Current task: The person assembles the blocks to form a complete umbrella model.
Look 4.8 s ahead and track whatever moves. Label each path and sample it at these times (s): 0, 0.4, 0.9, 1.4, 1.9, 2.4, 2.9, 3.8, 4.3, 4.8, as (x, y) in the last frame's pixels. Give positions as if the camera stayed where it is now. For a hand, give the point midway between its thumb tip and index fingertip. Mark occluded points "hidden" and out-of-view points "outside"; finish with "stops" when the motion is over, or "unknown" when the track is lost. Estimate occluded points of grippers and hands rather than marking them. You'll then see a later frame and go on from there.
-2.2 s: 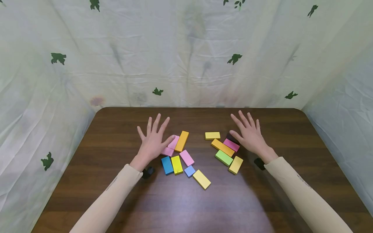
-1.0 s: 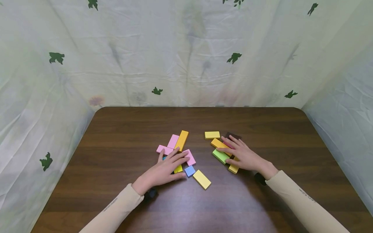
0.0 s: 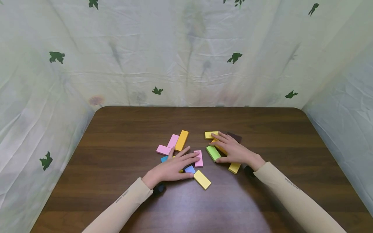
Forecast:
light pink block: (198, 159) hidden hidden hidden (205, 161) stops
lime green block: (213, 153) (212, 153) (210, 150) (208, 146) (205, 144) stops
right hand: (208, 153) (205, 152) (203, 150) (201, 148) (199, 147) (202, 146) (205, 147) (212, 154) (205, 176) (204, 185)

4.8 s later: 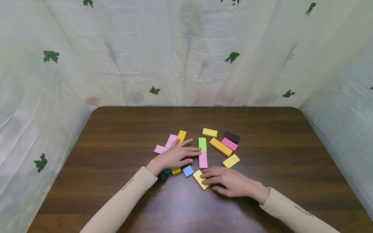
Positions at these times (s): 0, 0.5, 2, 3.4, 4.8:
right hand: (202, 185) (203, 186) (203, 184) (203, 182) (216, 151)

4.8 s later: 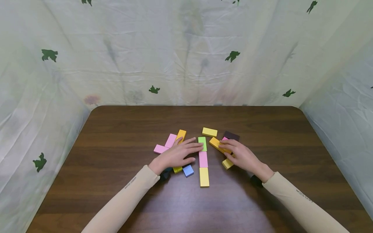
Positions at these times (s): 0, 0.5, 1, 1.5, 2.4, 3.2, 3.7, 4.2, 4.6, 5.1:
long orange block: (221, 146) (221, 147) (219, 145) (217, 140) (214, 133) stops
dark brown block: (231, 136) (231, 136) (231, 136) (232, 131) (235, 127) stops
right hand: (216, 151) (217, 151) (214, 148) (213, 143) (210, 135) stops

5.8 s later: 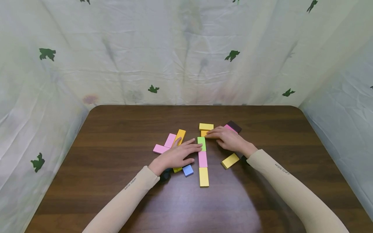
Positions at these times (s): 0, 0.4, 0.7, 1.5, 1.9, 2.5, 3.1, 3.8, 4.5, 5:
long orange block: (180, 138) (180, 138) (180, 138) (180, 138) (180, 138) (179, 140) (179, 140) (183, 137) (185, 137) (187, 134)
left hand: (193, 155) (192, 154) (193, 155) (193, 155) (189, 151) (177, 143) (178, 143) (176, 139) (178, 137) (182, 135)

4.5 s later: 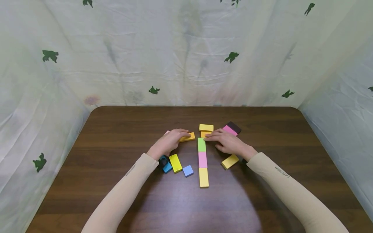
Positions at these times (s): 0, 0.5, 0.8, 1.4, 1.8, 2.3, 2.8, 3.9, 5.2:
left hand: (179, 138) (183, 136) (183, 135) (184, 140) (185, 141) (185, 141) (185, 141) (192, 143) (194, 144)

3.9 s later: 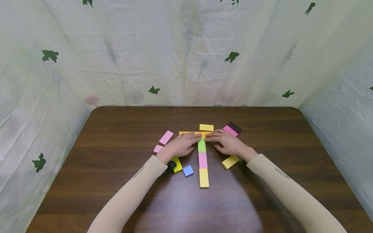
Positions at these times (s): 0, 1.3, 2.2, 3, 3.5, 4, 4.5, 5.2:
right hand: (204, 143) (204, 142) (206, 152) (203, 171) stops

